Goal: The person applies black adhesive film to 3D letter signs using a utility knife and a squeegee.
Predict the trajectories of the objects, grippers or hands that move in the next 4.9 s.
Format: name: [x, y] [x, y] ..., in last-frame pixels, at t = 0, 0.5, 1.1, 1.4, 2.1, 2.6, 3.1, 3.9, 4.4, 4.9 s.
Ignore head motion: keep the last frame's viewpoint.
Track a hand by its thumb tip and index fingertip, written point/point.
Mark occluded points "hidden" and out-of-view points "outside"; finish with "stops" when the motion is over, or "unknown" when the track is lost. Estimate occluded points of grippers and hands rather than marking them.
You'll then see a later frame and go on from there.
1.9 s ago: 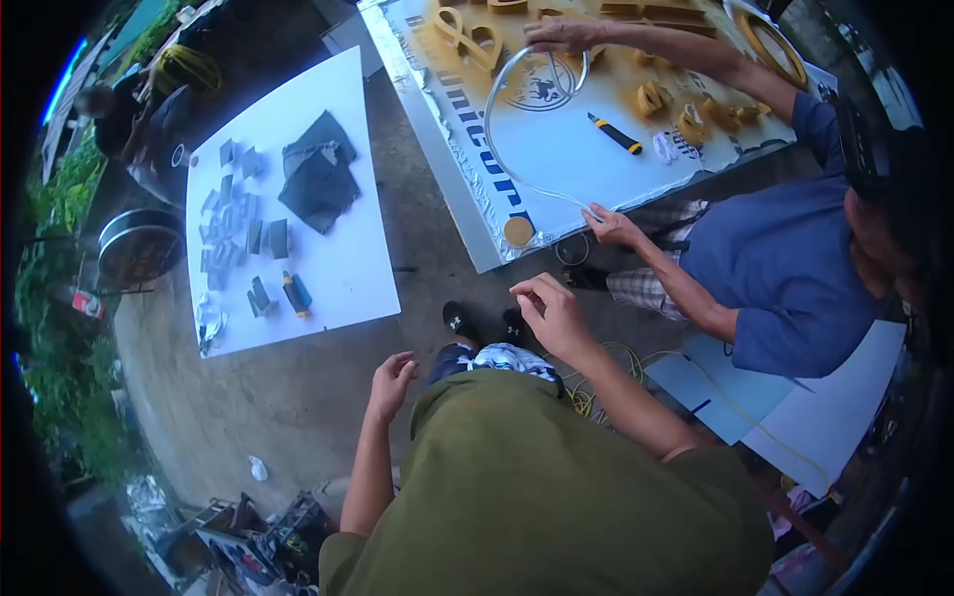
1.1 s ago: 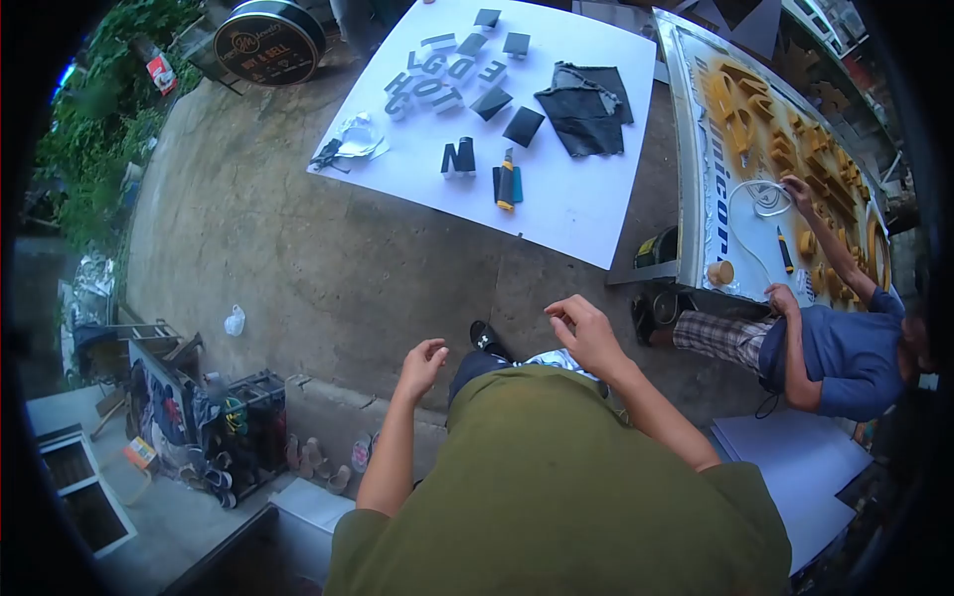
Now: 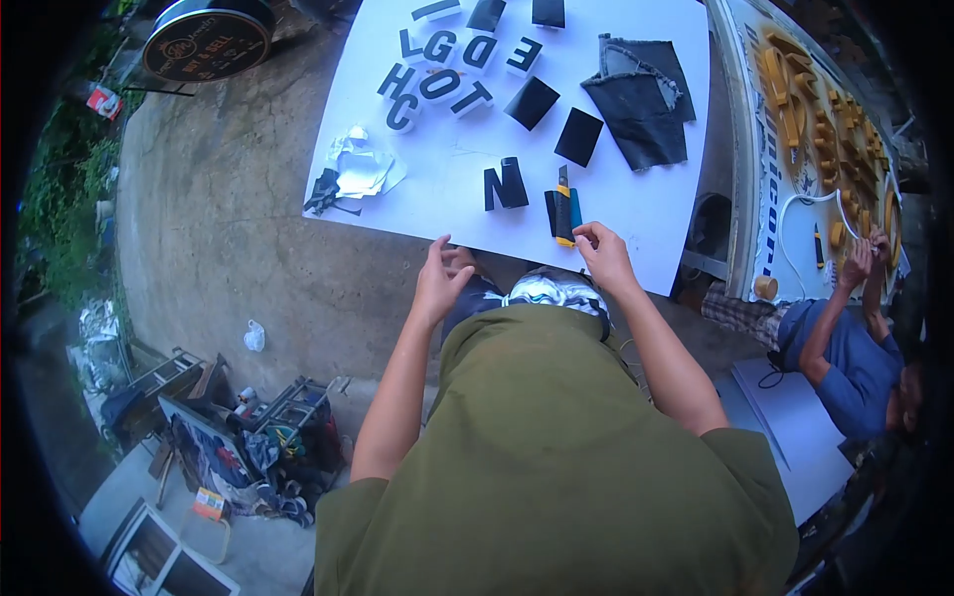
black-faced 3D letter M: [505, 186] [507, 184] [499, 180] stops
yellow and black utility knife: [563, 209] [565, 200] [567, 197] [571, 222] [561, 212] [555, 207] [554, 211] [557, 185] [538, 186] [503, 189]
left hand: [468, 266]/[446, 238] [493, 199]/[479, 173] [481, 166]/[494, 160] [488, 155]/[501, 148] [458, 194]/[445, 181] [480, 188]/[471, 196] [474, 171]/[468, 167] [478, 161]/[483, 171] [470, 163]/[476, 174] [477, 168]/[477, 177]
right hand: [579, 238]/[577, 233] [563, 221]/[577, 205] [559, 217]/[579, 200] [565, 239]/[586, 219] [562, 230]/[565, 201] [556, 223]/[559, 197] [556, 227]/[558, 199] [548, 198]/[555, 181] [540, 207]/[541, 180] [517, 204]/[502, 177]

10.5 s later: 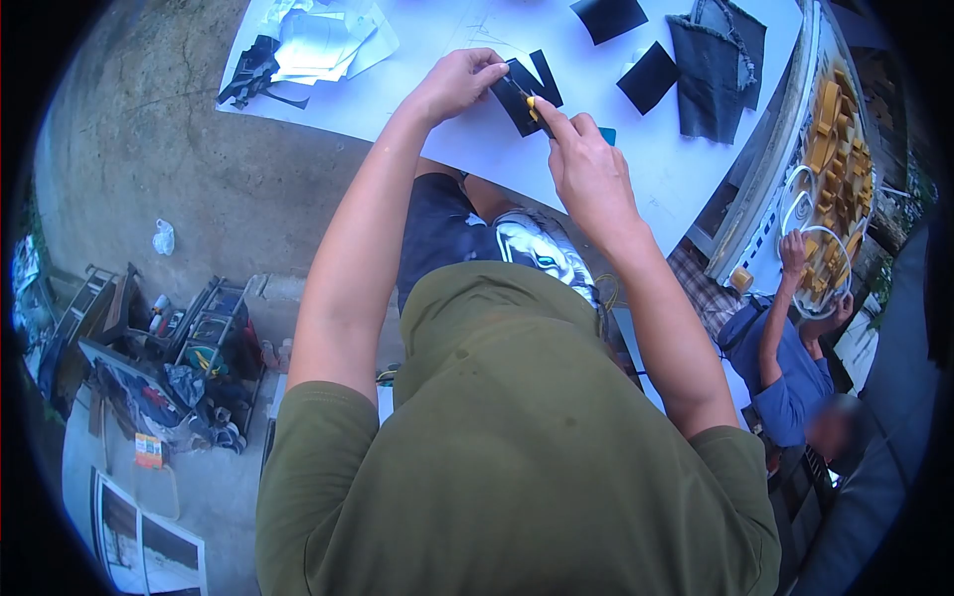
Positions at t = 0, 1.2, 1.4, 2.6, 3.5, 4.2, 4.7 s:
yellow and black utility knife: [535, 109] [525, 107] [524, 106] [561, 124] [558, 145] stops
left hand: [506, 70]/[502, 76] [504, 70]/[502, 75] [505, 70]/[502, 74] [494, 74]/[487, 68] [531, 172]/[510, 135] stops
right hand: [559, 143]/[544, 102] [555, 159]/[539, 105] [554, 161]/[537, 105] [581, 171]/[570, 118] [566, 184]/[567, 139] [561, 186]/[564, 142] [558, 186]/[564, 143]

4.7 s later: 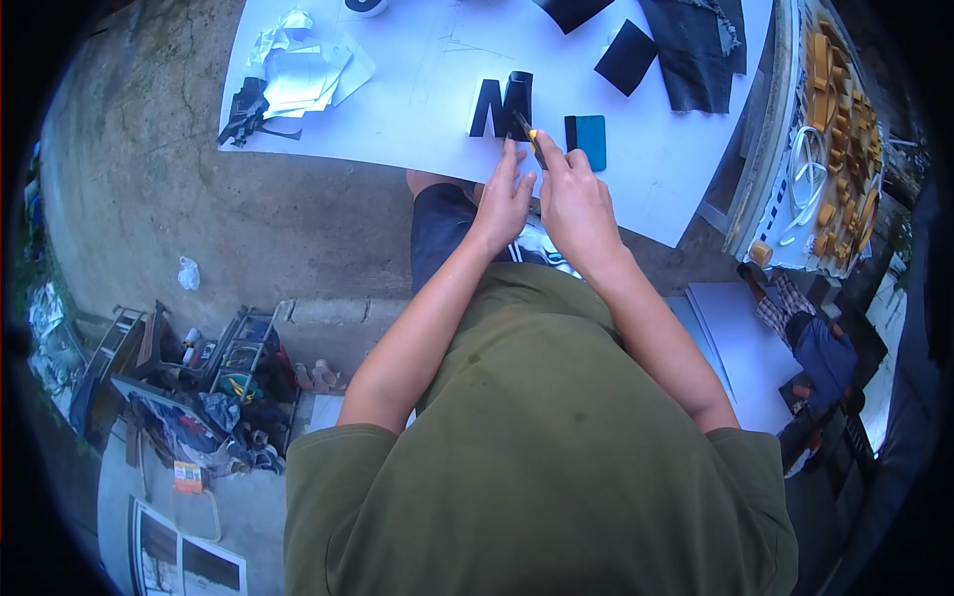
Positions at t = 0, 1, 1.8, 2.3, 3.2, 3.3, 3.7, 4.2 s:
black-faced 3D letter M: [501, 107] [514, 117] [521, 115] [520, 115] [532, 109] [536, 108] [574, 124] [564, 137]
yellow and black utility knife: [537, 143] [543, 152] [551, 151] [552, 167] [608, 175] [617, 170] [641, 148] [723, 193]
left hand: [530, 174]/[504, 138] [522, 182]/[505, 151] [525, 109]/[520, 84] [524, 109]/[518, 83] [521, 144]/[506, 61] [530, 150]/[498, 60] [553, 174]/[518, 56] [559, 189]/[452, 58]
right hand: [546, 180]/[547, 137] [557, 187]/[554, 147] [573, 190]/[563, 147] [574, 211]/[563, 164] [586, 188]/[594, 177] [585, 177]/[599, 170] [597, 159]/[613, 146] [679, 211]/[694, 183]

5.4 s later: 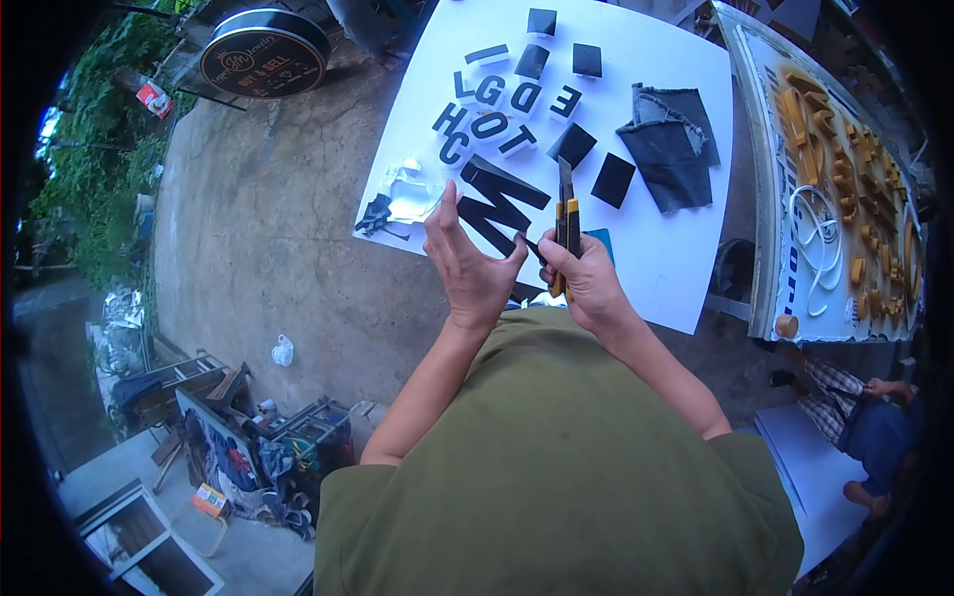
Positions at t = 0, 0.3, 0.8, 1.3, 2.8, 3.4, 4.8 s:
black-faced 3D letter M: [499, 204] [478, 209] [492, 213] [438, 181] [438, 181] [490, 197] [406, 129]
yellow and black utility knife: [566, 226] [575, 227] [509, 205] [426, 174] [529, 213] [547, 208] [497, 119]
black adhesive film scraps: [532, 247] [540, 243] [481, 216] [407, 187] hidden hidden hidden
left hand: [519, 237]/[446, 182] [500, 235]/[432, 192] [495, 239]/[468, 192] [402, 182]/[411, 188] [445, 217]/[440, 186] [493, 225]/[484, 203] [433, 150]/[447, 141]
right hand: [544, 242]/[542, 244] [548, 243]/[549, 243] [480, 229]/[492, 219] [401, 196]/[410, 188] [509, 225]/[514, 221] [532, 223]/[534, 223] [461, 141]/[480, 133]

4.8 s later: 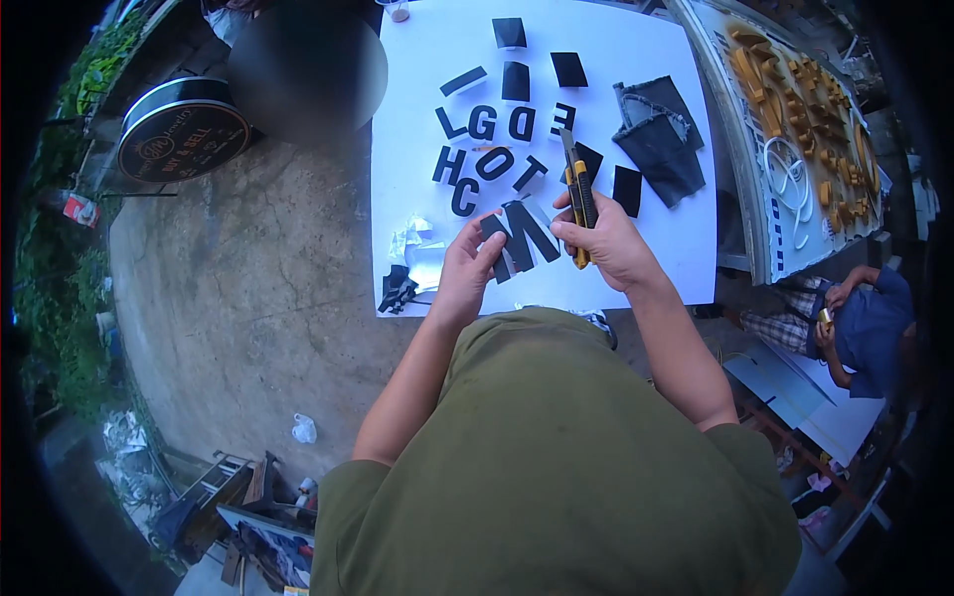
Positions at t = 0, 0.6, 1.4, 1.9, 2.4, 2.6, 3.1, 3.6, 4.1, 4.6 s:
black-faced 3D letter M: [517, 241] [494, 284] [429, 280] [424, 269] [408, 267] [403, 271] [391, 263] [450, 254] [520, 262] hidden
yellow and black utility knife: [578, 194] [572, 173] [545, 197] [571, 177] [520, 206] [509, 205] [504, 220] [590, 199] [624, 226] [595, 222]
black adhesive film scraps: hidden hidden [520, 248] [529, 227] [490, 232] [495, 226] [475, 252] [548, 233] [575, 247] [552, 245]
left hand: [501, 233]/[500, 212] [505, 269]/[495, 226] [472, 274]/[453, 217] [466, 268]/[437, 203] [471, 265]/[424, 218] [474, 264]/[429, 221] [457, 255]/[394, 204] [458, 237]/[455, 220] [524, 255]/[509, 234] [538, 243]/[544, 232]
right hand: [550, 227]/[557, 208] [544, 211]/[549, 192] [527, 219]/[524, 207] [530, 218]/[540, 193] [496, 239]/[505, 227] [490, 237]/[503, 227] [483, 250]/[498, 250] [557, 223]/[562, 222] [593, 247]/[595, 236] [563, 244]/[565, 239]

